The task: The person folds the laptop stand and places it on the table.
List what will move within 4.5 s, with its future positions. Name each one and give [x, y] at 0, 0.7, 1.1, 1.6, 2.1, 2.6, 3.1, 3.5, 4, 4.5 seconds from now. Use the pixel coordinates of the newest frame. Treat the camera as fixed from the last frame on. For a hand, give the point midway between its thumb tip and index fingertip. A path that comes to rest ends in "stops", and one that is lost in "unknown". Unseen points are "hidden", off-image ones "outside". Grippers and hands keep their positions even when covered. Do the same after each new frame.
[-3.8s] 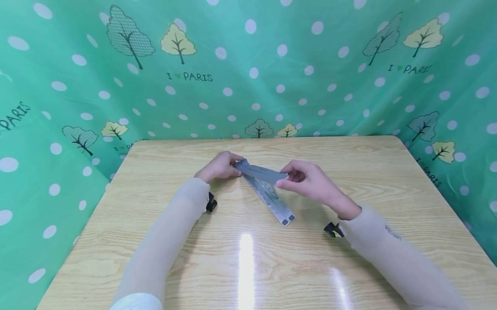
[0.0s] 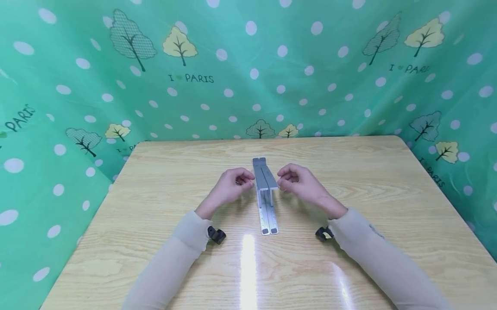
right hand: [277, 180] [273, 184] [271, 187] stops

